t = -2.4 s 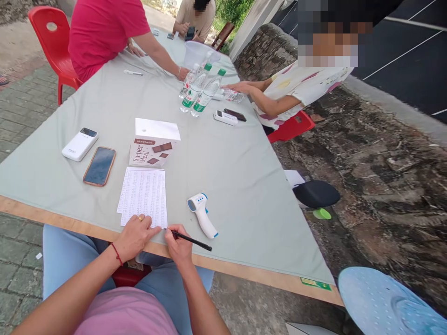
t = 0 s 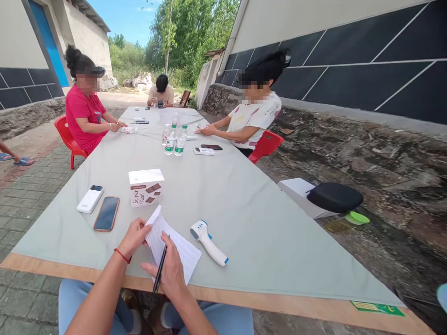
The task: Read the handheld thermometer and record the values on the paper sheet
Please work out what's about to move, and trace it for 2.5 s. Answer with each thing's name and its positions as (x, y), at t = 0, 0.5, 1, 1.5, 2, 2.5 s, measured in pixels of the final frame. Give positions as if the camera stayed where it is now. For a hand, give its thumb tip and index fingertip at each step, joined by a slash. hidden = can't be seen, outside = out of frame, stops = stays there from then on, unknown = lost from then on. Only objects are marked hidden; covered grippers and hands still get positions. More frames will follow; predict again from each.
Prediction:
black pen: (161, 265) (232, 253) (207, 248) (204, 250) (202, 252) (198, 269)
white paper sheets: (171, 246) (173, 263) (165, 247) (165, 250) (163, 253) (148, 266)
left hand: (152, 224)/(150, 229) (152, 233)/(159, 233) (152, 238)/(156, 235) (152, 235)/(154, 235) (151, 243)/(155, 234) (161, 251)/(163, 253)
right hand: (147, 259)/(159, 238) (191, 238)/(189, 226) (180, 234)/(182, 231) (179, 236)/(182, 232) (182, 237)/(188, 230) (169, 257)/(171, 258)

